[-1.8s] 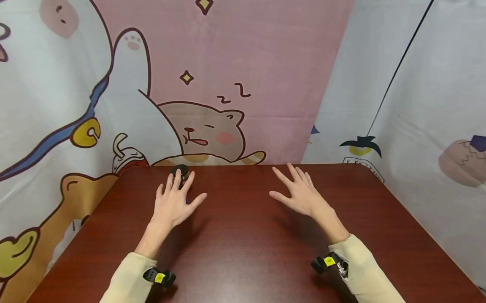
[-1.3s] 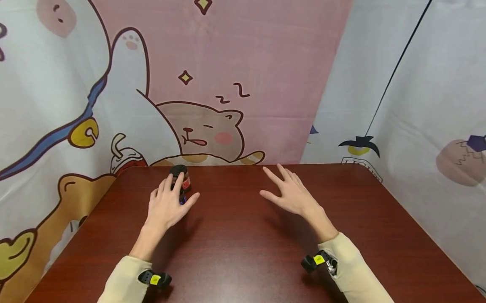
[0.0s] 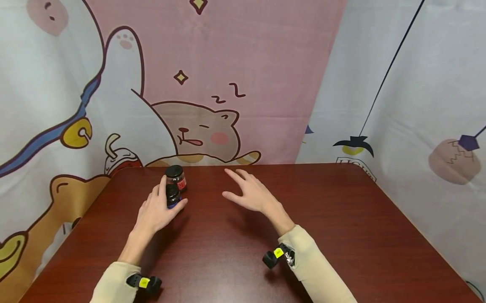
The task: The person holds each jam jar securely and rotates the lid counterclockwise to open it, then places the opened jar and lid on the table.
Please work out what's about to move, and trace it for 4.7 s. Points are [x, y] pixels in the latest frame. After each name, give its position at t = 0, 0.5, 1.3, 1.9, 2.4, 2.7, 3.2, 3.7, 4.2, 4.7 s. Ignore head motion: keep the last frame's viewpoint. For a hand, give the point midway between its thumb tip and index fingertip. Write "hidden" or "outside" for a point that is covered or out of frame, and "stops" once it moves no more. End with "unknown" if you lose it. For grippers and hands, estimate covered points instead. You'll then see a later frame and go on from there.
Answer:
glass jam jar with blue label: [173, 199] [173, 199] [172, 201] [169, 201] [171, 203] [171, 204] [174, 204] [183, 202] [190, 201] [199, 200]
black jar lid with white underside: [172, 189] [172, 189] [169, 191] [172, 193] [174, 194] [174, 194] [176, 193] [186, 189] [194, 187] [203, 186]
left hand: [179, 188] [176, 190] [175, 193] [178, 198] [184, 202] [185, 203] [186, 201] [194, 200] [202, 199] [212, 198]
right hand: [229, 182] [218, 183] [193, 186] [181, 193] [179, 194] [178, 193] [179, 193] [186, 192] [194, 189] [204, 189]

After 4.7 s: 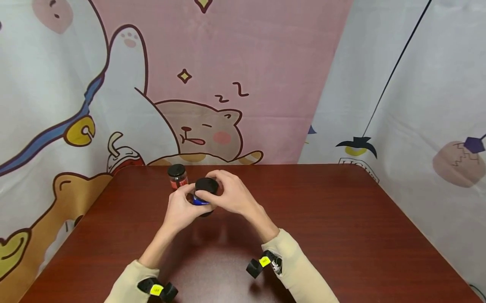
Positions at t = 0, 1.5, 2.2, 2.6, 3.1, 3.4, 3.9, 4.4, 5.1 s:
glass jam jar with blue label: [202, 199] [236, 192] [241, 195] [242, 197] [243, 200] [243, 202] [245, 211] [244, 216] [242, 217]
black jar lid with white underside: [207, 185] [242, 181] [248, 182] [249, 183] [249, 184] [248, 186] [248, 190] [247, 192] [243, 192]
left hand: [215, 197] [249, 193] [256, 195] [257, 196] [258, 200] [258, 201] [257, 209] [256, 214] [254, 212]
right hand: [207, 188] [241, 182] [248, 184] [248, 185] [248, 186] [247, 188] [245, 193] [245, 194] [241, 191]

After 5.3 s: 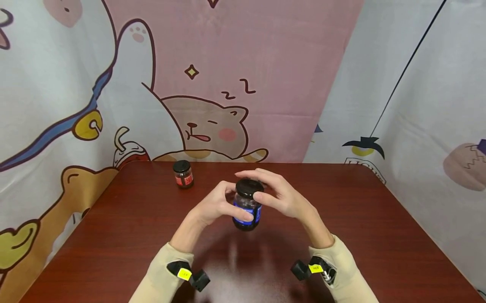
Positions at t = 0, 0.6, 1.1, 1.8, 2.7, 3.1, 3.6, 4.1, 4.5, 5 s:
glass jam jar with blue label: [247, 210] [246, 196] [244, 193] [245, 194] [250, 205] [253, 204] [254, 200] [252, 193] [250, 190] [245, 183]
black jar lid with white underside: [249, 187] [253, 182] [254, 184] [255, 184] [258, 189] [260, 185] [264, 179] [269, 173] [271, 170] [268, 164]
left hand: [259, 209] [261, 196] [256, 194] [259, 197] [264, 206] [267, 203] [268, 200] [265, 193] [262, 188] [257, 182]
right hand: [249, 185] [256, 181] [254, 185] [255, 187] [258, 191] [261, 187] [266, 180] [273, 176] [274, 172] [273, 165]

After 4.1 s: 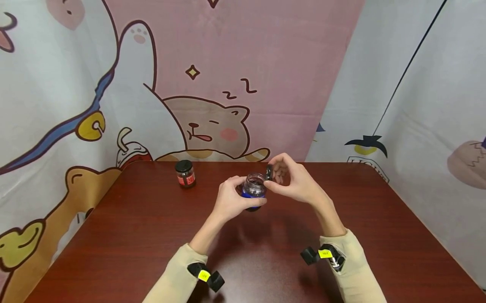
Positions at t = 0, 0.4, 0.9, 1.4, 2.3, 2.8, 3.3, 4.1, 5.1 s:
glass jam jar with blue label: [254, 193] [251, 189] [248, 182] [246, 179] [239, 177] [235, 178] stops
black jar lid with white underside: [270, 173] [272, 169] [269, 163] [267, 161] [262, 164] [260, 174] [257, 182] stops
left hand: [267, 192] [263, 188] [259, 181] [256, 178] [247, 175] [243, 178] [242, 181] stops
right hand: [274, 175] [275, 171] [274, 164] [271, 160] [267, 164] [266, 175] [263, 184] [262, 186] [263, 189]

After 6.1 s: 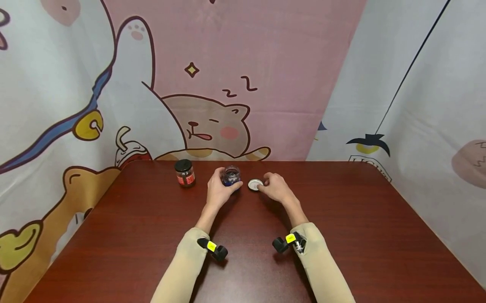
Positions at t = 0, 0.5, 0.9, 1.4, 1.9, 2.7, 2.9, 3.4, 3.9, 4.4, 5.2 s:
left hand: [238, 176] [236, 175] [233, 176] [223, 177] [208, 176] [192, 172] [190, 171] [189, 168] [189, 171] [189, 176] [194, 181]
right hand: [266, 182] [263, 173] [257, 166] [245, 163] [234, 163] [214, 164] [211, 165] [205, 166] [199, 168] [193, 171] [193, 173]

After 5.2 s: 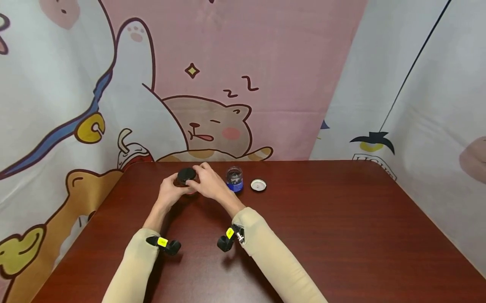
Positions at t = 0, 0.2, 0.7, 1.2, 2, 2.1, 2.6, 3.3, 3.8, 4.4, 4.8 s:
black-lidded jam jar with red label: [186, 178] [187, 179] [189, 180] [192, 178] [200, 177] [203, 177] [214, 178] [231, 180] [243, 180] [249, 182] [250, 181]
left hand: [196, 182] [197, 183] [198, 184] [202, 182] [211, 180] [213, 180] [223, 182] [242, 184] [254, 185] [259, 187] [258, 186]
right hand: [195, 175] [195, 175] [194, 176] [194, 176] [202, 172] [205, 172] [216, 175] [233, 175] [246, 175] [252, 178] [251, 176]

